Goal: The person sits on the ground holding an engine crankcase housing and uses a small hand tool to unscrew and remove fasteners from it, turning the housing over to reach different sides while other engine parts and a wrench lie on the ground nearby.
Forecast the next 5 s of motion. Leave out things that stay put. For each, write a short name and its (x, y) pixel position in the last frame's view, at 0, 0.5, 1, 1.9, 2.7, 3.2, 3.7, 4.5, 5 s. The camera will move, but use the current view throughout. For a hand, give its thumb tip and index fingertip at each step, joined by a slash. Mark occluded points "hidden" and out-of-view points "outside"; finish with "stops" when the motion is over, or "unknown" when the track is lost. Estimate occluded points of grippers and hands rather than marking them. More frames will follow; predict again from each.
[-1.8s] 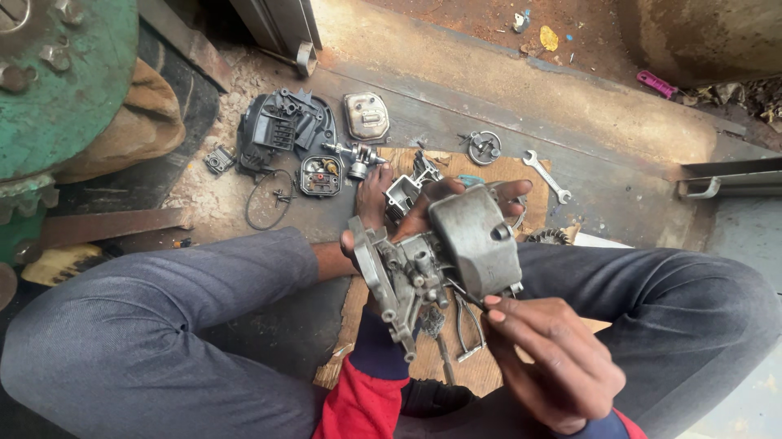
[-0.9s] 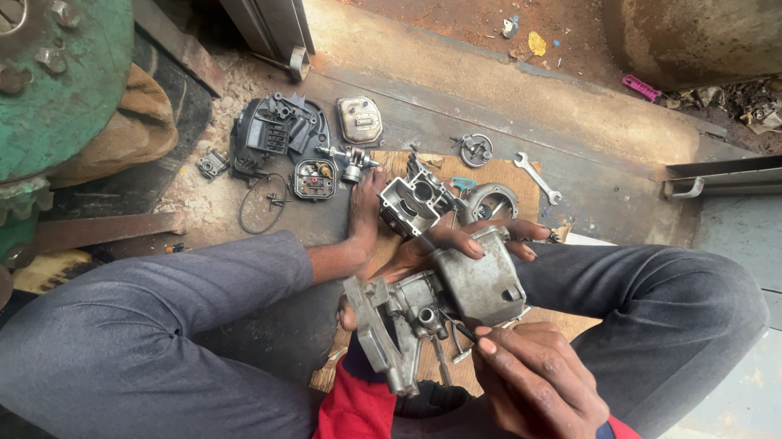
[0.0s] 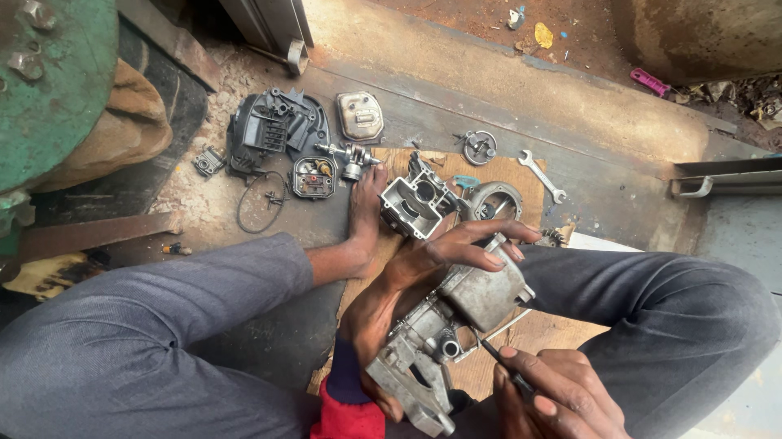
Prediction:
grey metal crankcase housing: (450, 323) (453, 313) (434, 317) (427, 317) (432, 310) (433, 308) (437, 295) (435, 291) (427, 292)
small dark-handled screwdriver: (503, 361) (498, 340) (504, 342) (484, 350) (488, 332) (486, 322) stops
left hand: (378, 166)/(386, 170) (377, 169)/(388, 174) (377, 170)/(383, 175) (389, 173)/(383, 163) (431, 237)/(449, 229) (388, 174)/(387, 163) (427, 240)/(442, 223) (431, 240)/(445, 189) (413, 231)/(443, 205)
right hand: (497, 359)/(525, 373) (493, 339)/(523, 354) (492, 354)/(554, 346) (474, 362)/(524, 357) (481, 338)/(520, 346) (482, 331)/(517, 327) (490, 324)/(529, 318) (477, 329)/(514, 321) (483, 330)/(517, 319)

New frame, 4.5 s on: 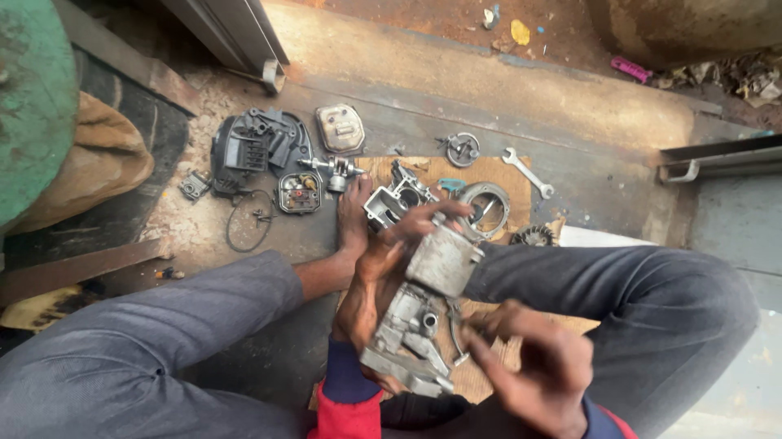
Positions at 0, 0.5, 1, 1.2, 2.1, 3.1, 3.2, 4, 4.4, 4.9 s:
grey metal crankcase housing: (423, 300) (417, 300) (418, 303) (423, 307) (427, 299) (414, 242) (416, 243) (425, 242) (426, 239) (431, 244)
small dark-handled screwdriver: (468, 323) (473, 324) (449, 362) (456, 357) (463, 357) (508, 294) (477, 300) (446, 298) (451, 294) (442, 287)
left hand: (414, 249)/(425, 197) (398, 240)/(427, 212) (352, 328)/(414, 240) (367, 291)/(432, 211) (367, 280)/(441, 223) (390, 238)/(382, 175) (384, 229)/(377, 179) (401, 227)/(377, 182) (403, 240)/(383, 182) (401, 230)/(390, 187)
right hand: (466, 336)/(500, 325) (473, 335)/(504, 323) (457, 375)/(478, 375) (455, 368)/(480, 370) (463, 374)/(488, 369) (516, 306)/(550, 307) (488, 312)/(511, 311) (452, 309)/(470, 309) (455, 305)/(473, 306) (447, 302)/(461, 300)

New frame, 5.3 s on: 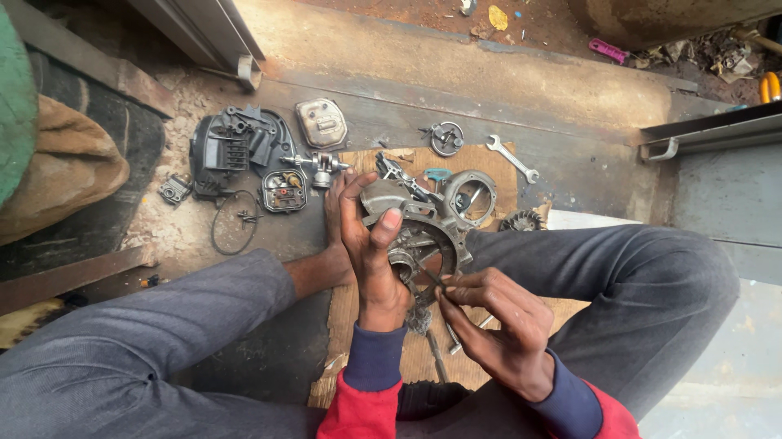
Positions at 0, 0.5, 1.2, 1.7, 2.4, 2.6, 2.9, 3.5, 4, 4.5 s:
small dark-handled screwdriver: (435, 279) (438, 274) (440, 273) (443, 270) (445, 262) (444, 259) (446, 255) (430, 251) (426, 254) (425, 259)
left hand: (388, 219)/(374, 179) (389, 217)/(372, 178) (406, 215)/(383, 175) (403, 219)/(375, 179) (407, 208)/(382, 182) (406, 202)/(383, 189) (408, 204)/(388, 197) (373, 200)/(368, 194) (382, 210)/(366, 180) (375, 201)/(365, 197)
right hand: (441, 293)/(455, 290) (443, 289)/(459, 287) (445, 284)/(462, 283) (447, 283)/(463, 284) (450, 276)/(466, 275) (452, 272)/(465, 267) (452, 273)/(462, 268) (440, 265)/(448, 257) (428, 270)/(438, 262) (429, 273)/(440, 267)

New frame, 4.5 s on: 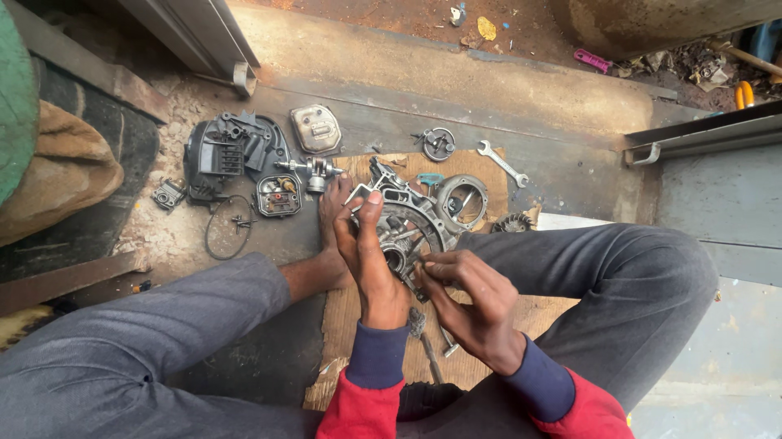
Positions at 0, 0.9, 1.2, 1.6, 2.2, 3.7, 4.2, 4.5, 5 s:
grey metal crankcase housing: (406, 241) (401, 243) (400, 243) (400, 244) (404, 244) (384, 226) stops
small dark-handled screwdriver: (419, 261) (417, 257) (415, 258) (423, 251) (422, 255) (444, 270) (452, 285) (450, 277) (440, 278)
left hand: (370, 204)/(359, 201) (365, 204)/(357, 200) (367, 204)/(356, 196) (369, 203)/(357, 194) (377, 204)/(360, 196) (407, 255)/(336, 187) (407, 260)/(343, 186) (379, 242)/(321, 179) (402, 246)/(335, 187)
right hand: (424, 274)/(434, 268) (421, 269)/(431, 263) (423, 274)/(432, 268) (430, 267)/(440, 258) (428, 267)/(441, 260) (448, 284)/(467, 281) (441, 296)/(457, 286) (448, 288)/(468, 280) (444, 289)/(461, 289)

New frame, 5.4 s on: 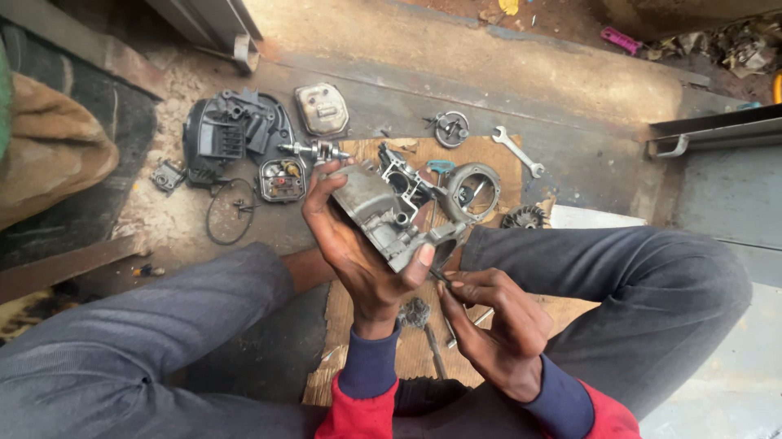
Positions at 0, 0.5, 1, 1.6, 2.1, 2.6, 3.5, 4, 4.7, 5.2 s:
grey metal crankcase housing: (391, 222) (392, 223) (388, 223) (385, 223) (391, 223) (389, 221) (378, 233) (351, 235) (349, 240) (346, 243)
small dark-handled screwdriver: (441, 277) (446, 282) (457, 270) (452, 289) (452, 274) (455, 265) (480, 251) (395, 313) hidden hidden
left hand: (425, 244)/(343, 182) (430, 246)/(343, 185) (430, 245)/(337, 188) (424, 245)/(333, 187) (430, 245)/(342, 187) (427, 243)/(339, 185) (355, 214)/(300, 178) (287, 223)/(268, 178) (295, 227)/(273, 180) (291, 229)/(266, 178)
right hand: (446, 288)/(464, 290) (450, 291)/(470, 290) (458, 284)/(480, 287) (455, 296)/(479, 302) (453, 281)/(474, 287) (454, 281)/(473, 284) (496, 263)/(517, 253) (402, 326)/(386, 315) (390, 302)/(384, 300) (397, 302)/(397, 300)

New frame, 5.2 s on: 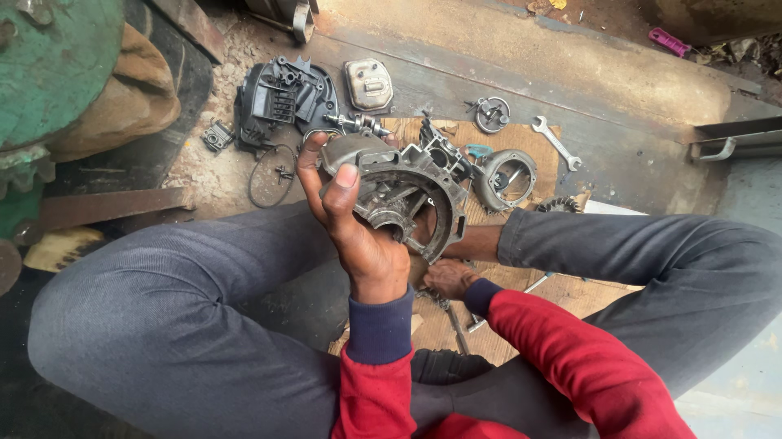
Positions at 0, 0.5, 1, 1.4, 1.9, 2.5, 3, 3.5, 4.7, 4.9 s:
grey metal crankcase housing: (393, 199) (391, 198) (395, 198) (414, 199) (420, 197) (418, 198) (414, 201) (420, 201) stops
small dark-handled screwdriver: hidden hidden (461, 267) (503, 235) (481, 241) (487, 235) (474, 249) (484, 228) stops
left hand: (347, 176)/(322, 131) (343, 177)/(319, 132) (342, 172)/(325, 133) (372, 168)/(345, 137) (442, 174)/(368, 134) (485, 171)/(398, 129) (482, 171)/(404, 134) (486, 177)/(410, 136) stops
right hand: (419, 284)/(419, 281) (439, 279)/(415, 263) (472, 274)/(463, 264) (506, 247)/(509, 231) (494, 249)/(497, 235) (492, 248)/(492, 234) (481, 262)/(480, 251) (489, 241)/(487, 229) (493, 241)/(495, 231) (491, 244)/(493, 234)

